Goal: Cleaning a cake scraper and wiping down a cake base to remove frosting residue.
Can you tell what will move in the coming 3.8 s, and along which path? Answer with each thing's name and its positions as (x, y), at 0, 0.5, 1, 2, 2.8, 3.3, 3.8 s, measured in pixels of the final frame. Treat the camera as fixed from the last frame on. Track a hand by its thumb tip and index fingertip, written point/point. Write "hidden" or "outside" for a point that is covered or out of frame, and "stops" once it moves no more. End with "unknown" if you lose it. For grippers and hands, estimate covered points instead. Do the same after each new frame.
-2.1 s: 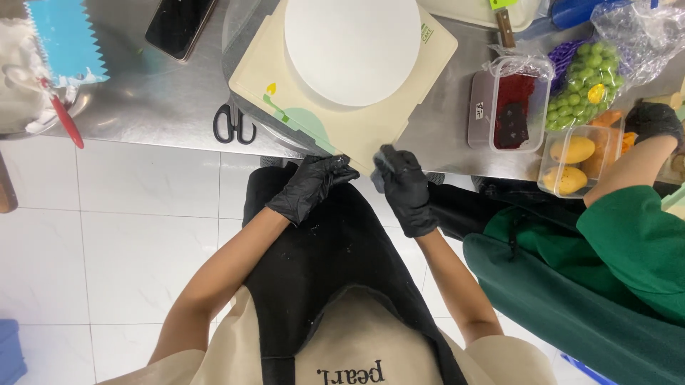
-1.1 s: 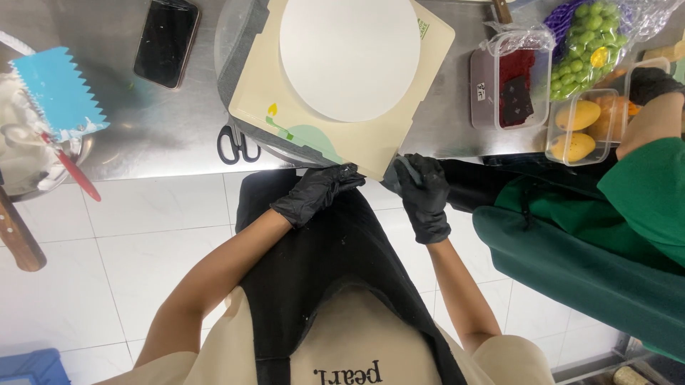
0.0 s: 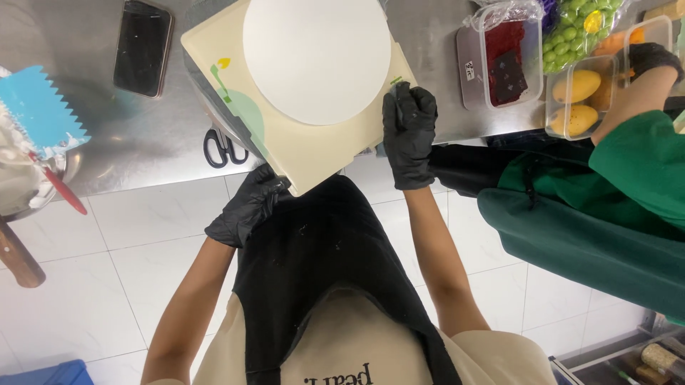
square cream cake board with white frosted cake: (307, 71) (305, 72) (302, 64) (296, 64) (296, 64) (309, 56) (311, 60)
gray wiping cloth: (394, 107) (346, 181) (380, 160) (420, 172) (448, 225) (424, 119) (397, 88)
left hand: (282, 180)/(288, 169) (289, 179)/(293, 168) (261, 170)/(265, 162) (326, 222)/(321, 207) (437, 216)/(431, 210) (343, 152)/(350, 150) (327, 155)/(331, 146)
right hand: (398, 102)/(402, 93) (367, 139)/(370, 132) (390, 141)/(395, 129) (444, 160)/(439, 148) (480, 233)/(470, 224) (424, 99)/(420, 82) (407, 63)/(406, 55)

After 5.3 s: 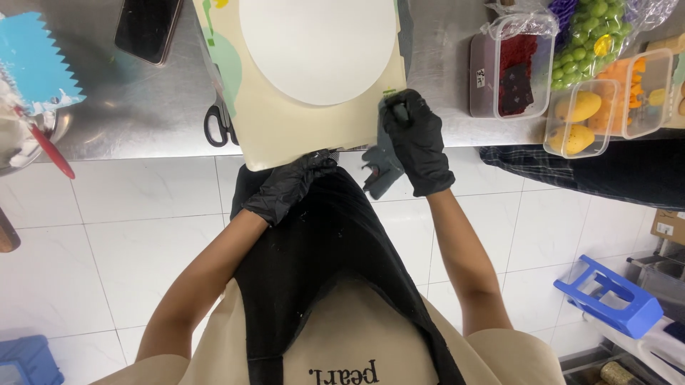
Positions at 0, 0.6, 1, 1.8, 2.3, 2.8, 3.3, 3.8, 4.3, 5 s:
square cream cake board with white frosted cake: (308, 59) (293, 55) (289, 58) (299, 64) (311, 57) (315, 58) (312, 61) (313, 66) (318, 63) (322, 57)
gray wiping cloth: (383, 155) (374, 110) (370, 117) (343, 147) (370, 144) (386, 135) (375, 136) (366, 145) (353, 171) (384, 141)
left hand: (317, 157)/(328, 155) (315, 153)/(324, 148) (321, 152)/(328, 146) (318, 159)/(327, 156) (323, 186)/(326, 166) (301, 157)/(308, 153) (299, 158)/(303, 150) (302, 159)/(306, 153) (309, 158)/(314, 157) (311, 151)/(312, 141)
right hand: (389, 115)/(391, 102) (377, 92)/(376, 70) (371, 89)/(374, 70) (349, 144)/(346, 111) (377, 114)/(377, 92) (390, 84)/(394, 64) (381, 106)/(380, 83) (371, 128)/(365, 103) (367, 146)/(352, 120) (390, 86)/(394, 68)

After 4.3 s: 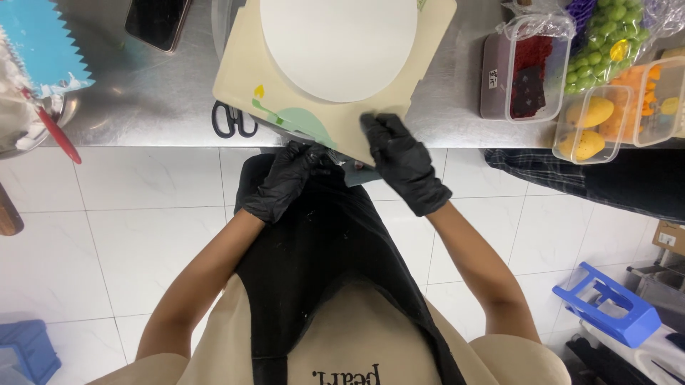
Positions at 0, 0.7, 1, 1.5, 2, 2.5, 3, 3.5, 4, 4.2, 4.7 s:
square cream cake board with white frosted cake: (334, 58) (334, 53) (336, 53) (343, 53) (341, 54) (343, 45) (340, 50) (340, 49) (334, 38) stops
gray wiping cloth: (363, 169) (395, 140) (393, 134) (378, 137) (344, 142) (385, 125) (381, 142) (357, 137) (386, 131) (417, 137) (404, 119)
left hand: (318, 153)/(324, 152) (320, 146)/(322, 136) (322, 148)/(322, 135) (319, 147)/(321, 137) (321, 147)/(322, 135) (332, 146)/(336, 139) (338, 145)/(339, 140) (338, 145)/(339, 143) (312, 159)/(318, 146) (321, 137)/(327, 137) (340, 138)/(344, 142)
right hand: (378, 144)/(364, 117) (405, 84)/(410, 65) (402, 95)/(413, 71) (387, 114)/(392, 96) (354, 149)/(345, 112) (396, 111)/(394, 90) (391, 109)/(399, 91) (359, 148)/(356, 110) (395, 114)/(396, 93) (372, 135)/(369, 112) (390, 120)/(391, 93)

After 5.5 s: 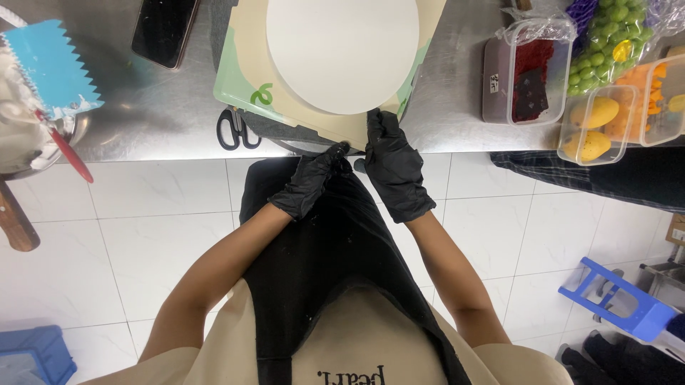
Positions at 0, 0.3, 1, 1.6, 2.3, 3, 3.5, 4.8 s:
square cream cake board with white frosted cake: (330, 59) (329, 61) (325, 55) (326, 56) (329, 56) (325, 56) (316, 58) (317, 59)
gray wiping cloth: (365, 158) (353, 151) (397, 118) (389, 145) (389, 141) (359, 149) (370, 171) (381, 142)
left hand: (338, 150)/(348, 149) (336, 153)/(345, 149) (315, 156)/(313, 163) (312, 160)/(315, 153) (298, 144)/(294, 145) (312, 154)/(315, 154) (312, 160)/(310, 141) (345, 155)/(342, 144)
right hand: (374, 145)/(373, 112) (361, 159)/(353, 121) (397, 120)/(405, 89) (401, 114)/(404, 94) (396, 116)/(395, 97) (363, 138)/(359, 118) (380, 134)/(382, 121) (390, 116)/(396, 97)

